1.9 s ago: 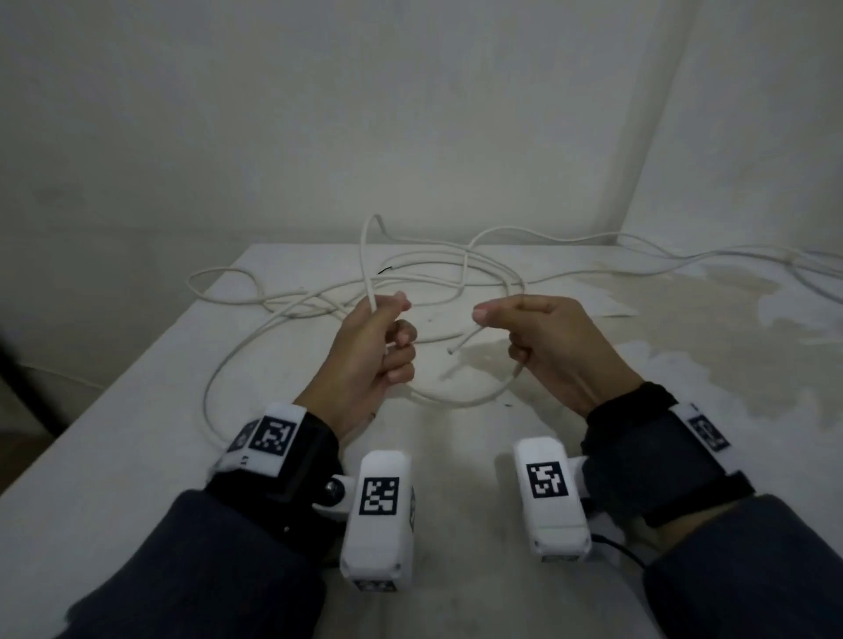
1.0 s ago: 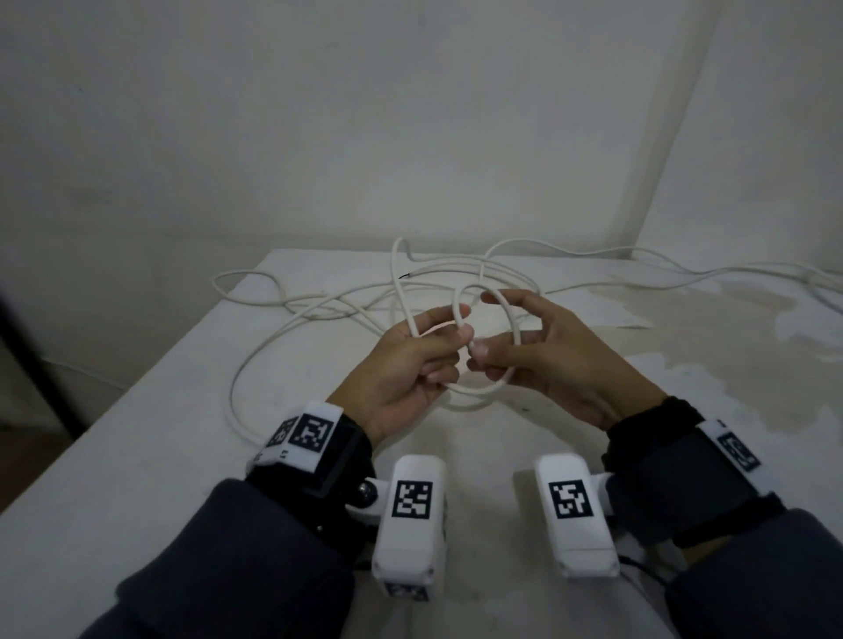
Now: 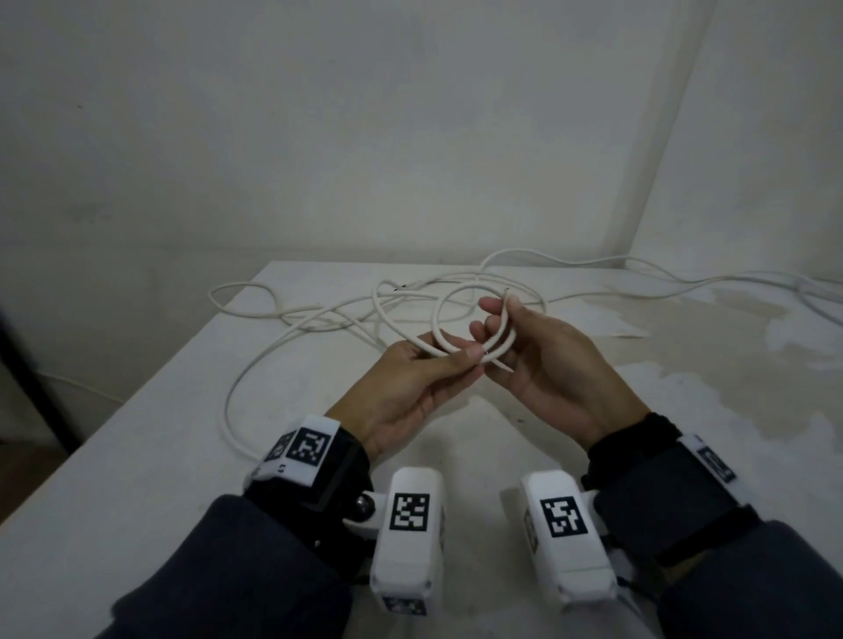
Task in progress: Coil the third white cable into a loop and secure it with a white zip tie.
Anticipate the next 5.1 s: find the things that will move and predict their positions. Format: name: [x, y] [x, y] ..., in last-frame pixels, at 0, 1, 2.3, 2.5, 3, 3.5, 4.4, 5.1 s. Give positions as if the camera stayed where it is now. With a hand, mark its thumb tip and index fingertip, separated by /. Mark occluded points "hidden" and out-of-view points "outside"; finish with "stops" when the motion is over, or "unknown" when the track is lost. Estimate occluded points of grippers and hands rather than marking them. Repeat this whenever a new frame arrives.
short white cable: [468, 332] [476, 360] [461, 346] [464, 346] [505, 298] [522, 287] [495, 338] [477, 354]
left hand: [475, 348]/[487, 341] [467, 312]/[489, 315] [444, 295]/[457, 299] [443, 296]/[457, 301] [458, 315]/[476, 366] [487, 333]/[498, 319] [470, 302]/[498, 291] [486, 295]/[498, 336]
right hand: [506, 296]/[482, 303] [477, 310]/[493, 292] [472, 321]/[455, 350] [479, 310]/[455, 340] [549, 264]/[534, 285] [575, 258]/[556, 270] [505, 300]/[524, 312] [487, 313]/[506, 325]

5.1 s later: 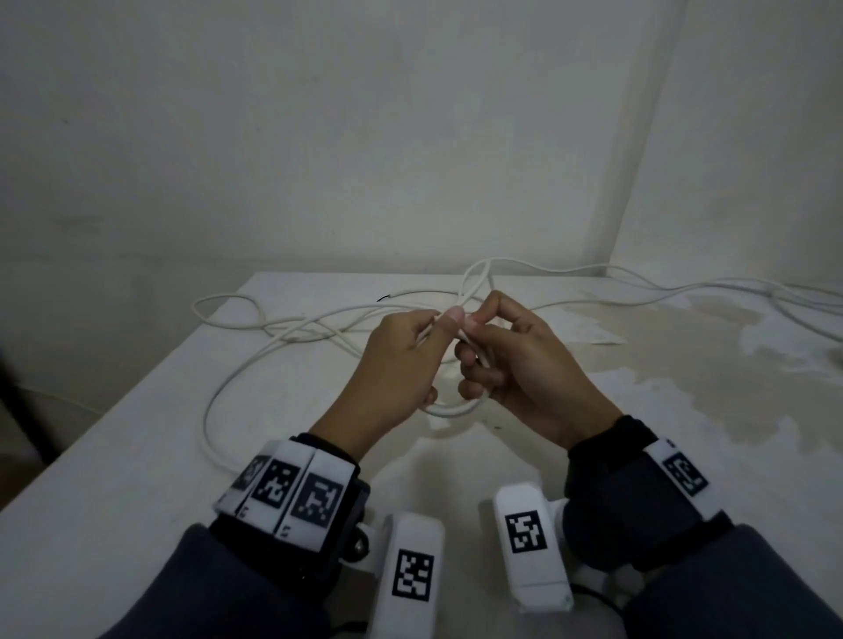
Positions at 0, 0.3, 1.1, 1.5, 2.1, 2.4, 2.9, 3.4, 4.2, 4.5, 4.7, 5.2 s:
short white cable: [450, 362] [437, 357] [431, 350] [430, 355] [429, 350] [469, 307] [482, 287] [445, 340] [438, 360] [438, 366] [440, 366] [432, 358]
left hand: [459, 304]/[470, 344] [438, 296]/[433, 335] [440, 296]/[438, 327] [411, 292]/[414, 329] [416, 289]/[414, 320] [411, 288]/[432, 316] [435, 322]/[434, 309] [401, 287]/[420, 270] [414, 315]/[453, 302] [422, 327]/[460, 308] [421, 326]/[462, 310] [411, 313]/[437, 310]
right hand: [461, 321]/[478, 333] [458, 316]/[466, 309] [460, 311]/[483, 329] [446, 318]/[419, 351] [451, 320]/[430, 337] [506, 279]/[482, 293] [534, 263]/[504, 272] [479, 297]/[457, 321] [461, 321]/[453, 273] [458, 322]/[439, 309] [457, 323]/[440, 313] [491, 297]/[436, 299]

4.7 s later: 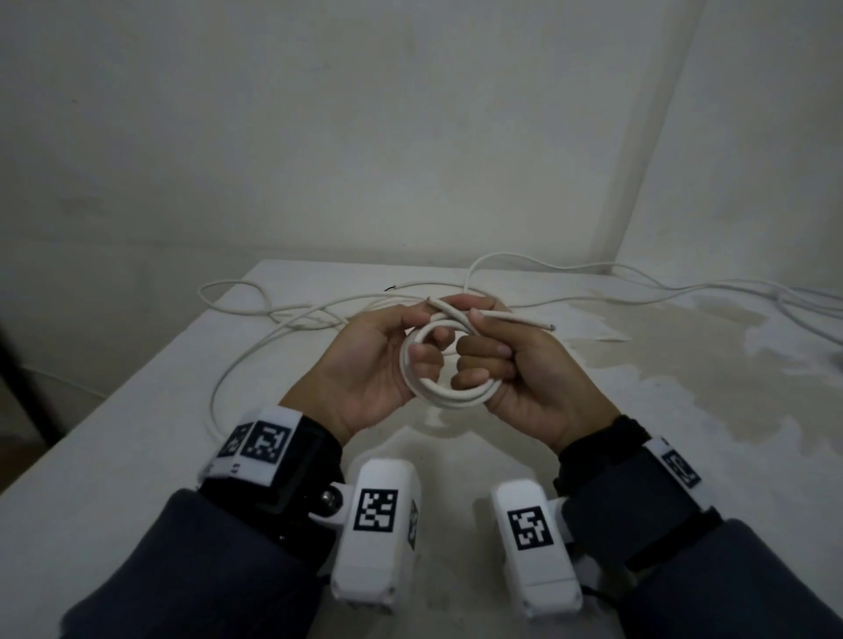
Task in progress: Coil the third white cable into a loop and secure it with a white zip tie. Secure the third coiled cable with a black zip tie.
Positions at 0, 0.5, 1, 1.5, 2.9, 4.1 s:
short white cable: [449, 356] [441, 348] [437, 347] [456, 360] [518, 415] [645, 426]
left hand: [432, 315]/[473, 300] [421, 303]/[447, 300] [413, 295]/[436, 294] [436, 317]/[451, 311] [516, 364]/[519, 375] [638, 376]/[646, 388]
right hand: [467, 313]/[451, 303] [502, 289]/[447, 289] [466, 335]/[449, 317] [466, 342]/[482, 338] [527, 398]/[537, 384] outside

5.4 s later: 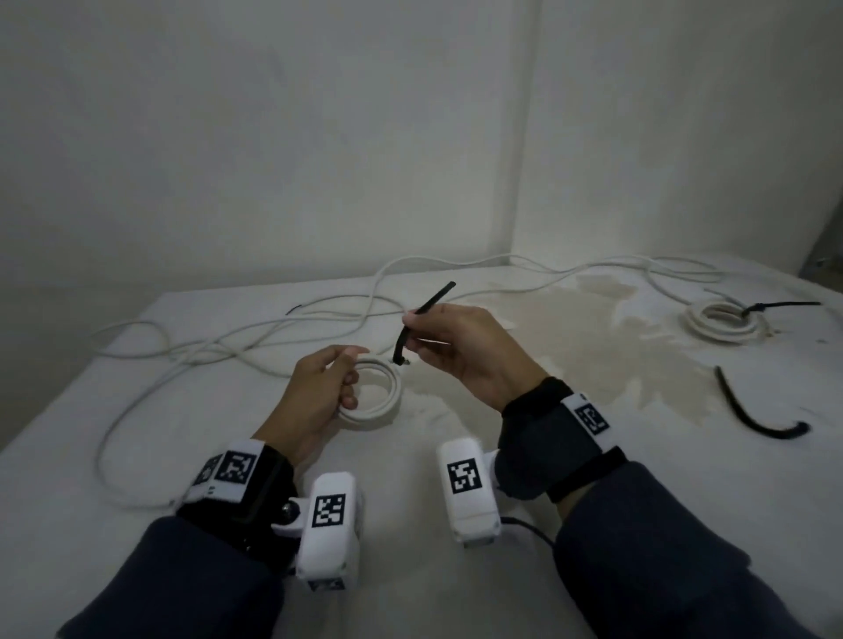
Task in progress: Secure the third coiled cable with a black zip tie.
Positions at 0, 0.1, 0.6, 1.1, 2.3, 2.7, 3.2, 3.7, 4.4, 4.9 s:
short white cable: [369, 390] [346, 393] [357, 392] [367, 398] [353, 396] [355, 400] [354, 397] [355, 400] stops
black zip tie: [419, 314] [369, 319] [322, 328] [321, 350] [293, 355] [297, 372] [293, 395] [294, 397] stops
left hand: [353, 349]/[368, 355] [330, 350]/[348, 354] [338, 349]/[352, 353] [350, 366]/[356, 362] [338, 351]/[345, 354] [336, 346]/[357, 344] [337, 340]/[352, 333] [342, 341]/[359, 345] [346, 344]/[369, 350] [351, 343]/[375, 347]
right hand: [402, 322]/[404, 321] [369, 333]/[373, 331] [355, 371]/[356, 357] [361, 373]/[362, 360] [350, 332]/[344, 343] [362, 323]/[358, 288] [358, 339]/[342, 323] [354, 341]/[340, 326] [359, 343]/[347, 332] [360, 339]/[355, 338]

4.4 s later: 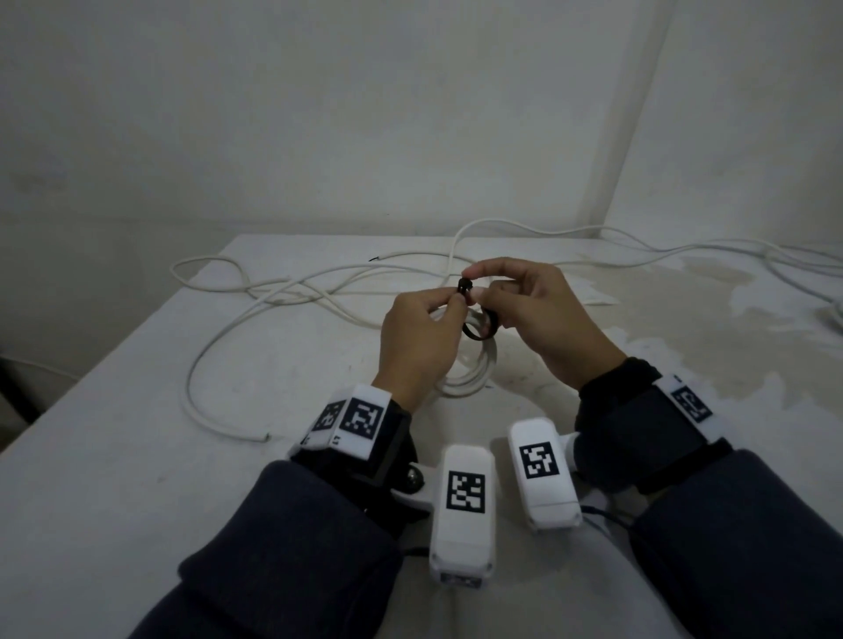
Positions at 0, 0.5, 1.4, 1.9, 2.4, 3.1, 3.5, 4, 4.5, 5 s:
short white cable: [465, 357] [467, 359] [466, 361] [468, 361] [477, 371] [479, 373] [494, 379] [487, 373] [497, 380] [509, 384]
black zip tie: [481, 323] [485, 321] [480, 304] [475, 298] [487, 311] [496, 295] [513, 299] [496, 300] [515, 296] [534, 301]
left hand: [457, 292]/[481, 302] [465, 292]/[488, 300] [465, 289]/[481, 287] [463, 295]/[480, 295] [469, 301]/[488, 314] [471, 303]/[492, 321] [511, 306]/[496, 338] [496, 295]/[486, 327] [512, 310]/[490, 336] [528, 313]/[506, 340]
right hand: [472, 293]/[462, 279] [476, 288]/[473, 285] [472, 293]/[471, 275] [468, 301]/[470, 285] [480, 282]/[484, 270] [495, 273]/[512, 268] [513, 266]/[520, 264] [487, 295]/[478, 294] [504, 285]/[507, 294] [520, 290]/[526, 298]

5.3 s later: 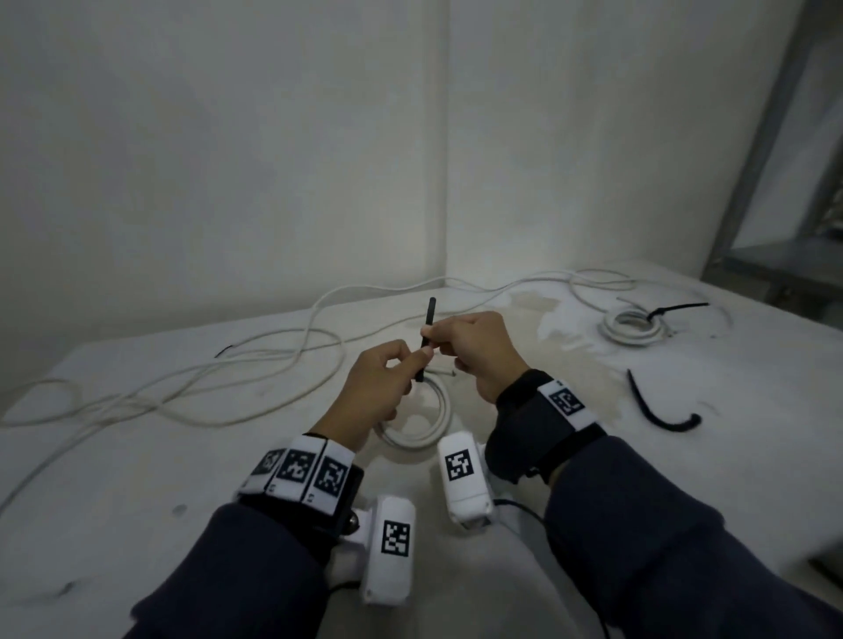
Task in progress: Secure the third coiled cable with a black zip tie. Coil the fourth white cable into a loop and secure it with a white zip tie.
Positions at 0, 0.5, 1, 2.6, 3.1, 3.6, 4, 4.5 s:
short white cable: [414, 411] [504, 357] [631, 310] [614, 324] stops
black zip tie: [425, 340] [502, 312] [659, 285] [642, 303] [642, 303] [642, 303] [642, 303] hidden
long white cable: [311, 315] [311, 315] [311, 315] [409, 277] [360, 314] [341, 339] [301, 366] [228, 335]
left hand: [431, 344]/[410, 375] [502, 305]/[494, 331] [468, 319]/[445, 309] [394, 294]/[408, 285] [254, 344]/[204, 330] [87, 283]/[86, 333] [67, 493]/[25, 479] [67, 463]/[77, 459]
right hand: [424, 331]/[428, 337] [514, 349]/[510, 332] [631, 307]/[636, 306] [432, 254]/[419, 257] [464, 278]/[448, 263] [452, 331]/[449, 313] [373, 346]/[409, 338] [251, 345]/[240, 332]

